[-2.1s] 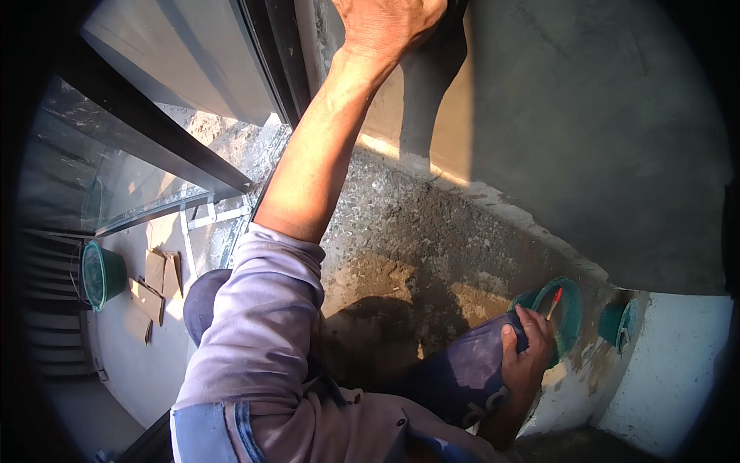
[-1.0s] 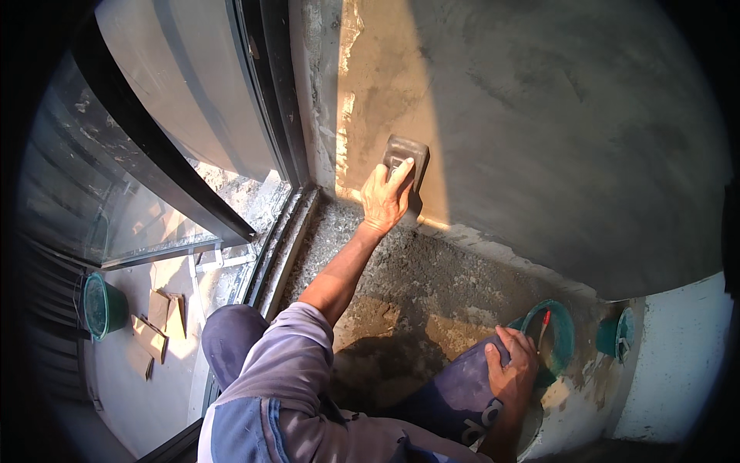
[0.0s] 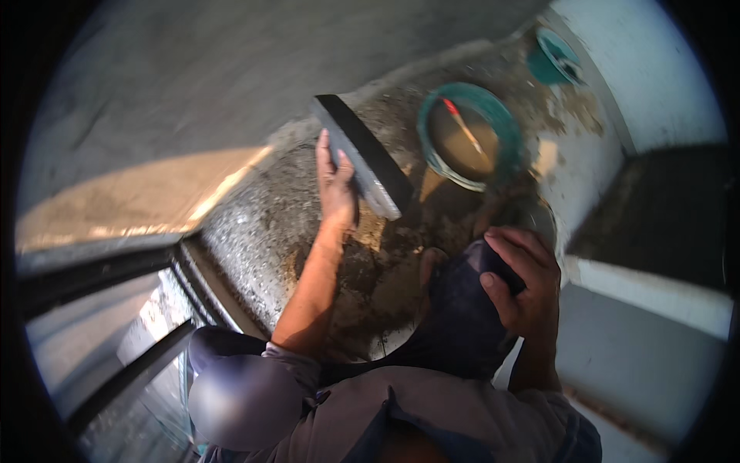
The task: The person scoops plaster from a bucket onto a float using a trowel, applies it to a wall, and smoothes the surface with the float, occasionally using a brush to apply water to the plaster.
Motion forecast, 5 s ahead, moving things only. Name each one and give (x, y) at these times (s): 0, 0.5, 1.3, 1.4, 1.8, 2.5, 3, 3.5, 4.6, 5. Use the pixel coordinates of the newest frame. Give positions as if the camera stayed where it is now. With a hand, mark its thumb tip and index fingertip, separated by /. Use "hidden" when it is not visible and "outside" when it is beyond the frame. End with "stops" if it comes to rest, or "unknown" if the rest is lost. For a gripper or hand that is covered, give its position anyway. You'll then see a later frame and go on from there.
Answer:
dark rectangular plastering float: (361, 156) (400, 214) (382, 233) (378, 234) (319, 270) (293, 296) (284, 303) (278, 302) (274, 292) (260, 300)
pointed trowel with wooden handle: hidden (514, 259) (540, 268) (542, 239) (301, 137) (191, 181) (81, 113) (190, 193) (122, 79) hidden
left hand: (340, 157)/(327, 136) (376, 196)/(394, 199) (367, 224)/(388, 228) (359, 233)/(380, 240) (304, 276)/(312, 260) (273, 308)/(267, 287) (264, 315)/(259, 294) (262, 317)/(255, 296) (262, 309)/(259, 288) (249, 315)/(244, 298)
right hand: (491, 277)/(497, 240) (521, 283)/(532, 275) (540, 321)/(554, 299) (549, 297)/(561, 275) (390, 156)/(359, 130) (243, 170)/(223, 152) (145, 120)/(114, 100) (237, 185)/(205, 177) (216, 115)/(171, 93) (120, 113)/(76, 106)

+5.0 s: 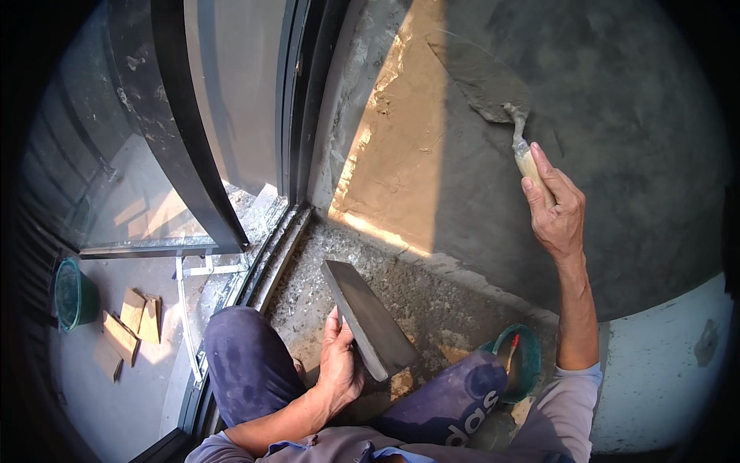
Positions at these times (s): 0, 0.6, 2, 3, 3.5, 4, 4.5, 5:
dark rectangular plastering float: (369, 319) (363, 312) (354, 318) (351, 301) (350, 274) (331, 278) (343, 301) (318, 296)
pointed trowel with wooden handle: (497, 93) (534, 44) (379, 219) (388, 265) (477, 266) (451, 268) (402, 251) (394, 216)
left hand: (352, 317)/(350, 303) (347, 312)/(345, 296) (341, 319)/(345, 309) (336, 297)/(354, 288) (338, 277)/(354, 268) (315, 285)/(331, 277) (321, 299)/(320, 278) (308, 298)/(298, 275)
right hand: (521, 185)/(528, 150) (540, 151)/(552, 114) (415, 259)/(406, 238) (478, 291)/(441, 291) (508, 326)/(503, 299) (478, 315)/(485, 296) (432, 290)/(432, 267) (424, 257)/(426, 238)

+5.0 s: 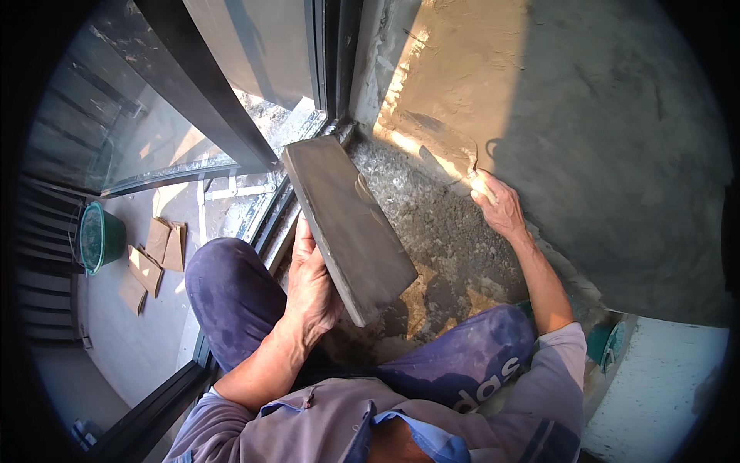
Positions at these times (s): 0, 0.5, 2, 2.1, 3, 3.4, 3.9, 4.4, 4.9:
dark rectangular plastering float: (348, 228) (340, 223) hidden (444, 72) (454, 160) (551, 326) (532, 309) (590, 276) outside
pointed trowel with wooden handle: (449, 141) (449, 120) (513, 440) (497, 429) (497, 426) (497, 425) (497, 425) hidden hidden
right hand: (479, 194)/(483, 172) (477, 179)/(482, 151) (495, 462)/(497, 461) (489, 453)/(488, 455) (538, 453)/(542, 443) outside outside (537, 409)/(552, 394) (516, 341)/(530, 316)

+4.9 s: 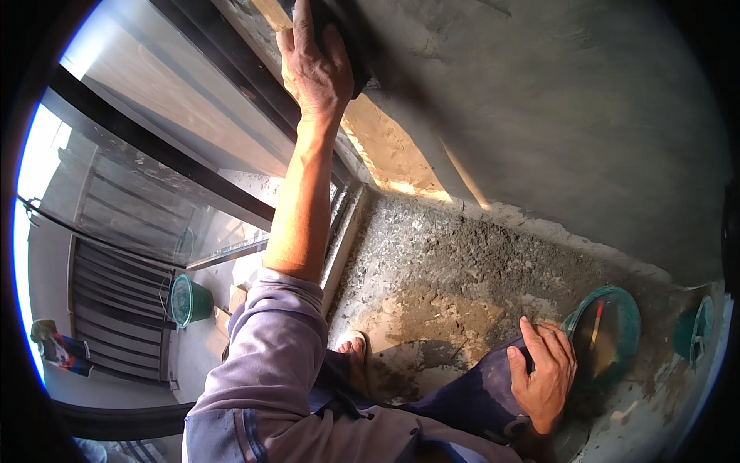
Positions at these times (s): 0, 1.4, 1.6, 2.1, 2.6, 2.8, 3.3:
dark rectangular plastering float: (335, 41) (403, 191) (424, 184) (450, 197) (447, 188) (446, 206) (473, 183)
left hand: (331, 41)/(303, 7) (396, 187)/(373, 191) (425, 184)/(396, 180) (447, 199)/(417, 188) (443, 189)/(412, 179) (437, 203)/(406, 196) (471, 183)/(433, 155)
right hand: (513, 352)/(527, 321) (518, 336)/(527, 312) (522, 341)/(533, 318) (530, 354)/(539, 329) (532, 357)/(540, 333) (527, 352)/(536, 329) (489, 312)/(477, 284)

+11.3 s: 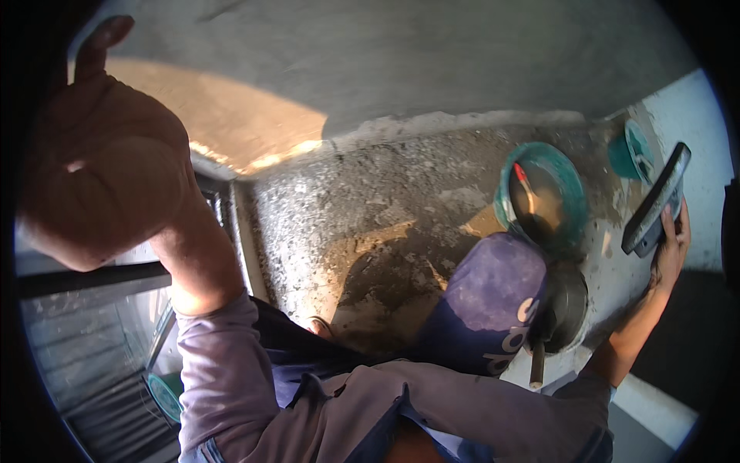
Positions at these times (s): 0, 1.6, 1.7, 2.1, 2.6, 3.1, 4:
dark rectangular plastering float: (657, 200) (553, 199) stops
small green bucket: (632, 153) (632, 153) (632, 153) (635, 153) (625, 181) (618, 220) (623, 221)
flat steel finishing trowel: (643, 166) (643, 166) (643, 166) (643, 168) (631, 204) (626, 246) (647, 244)
right hand: (665, 204)/(671, 186) (639, 192)/(631, 193) (638, 187)/(629, 188) (646, 183)/(631, 175) (637, 225)/(626, 217) (631, 261)/(625, 255) (647, 245)/(648, 236)

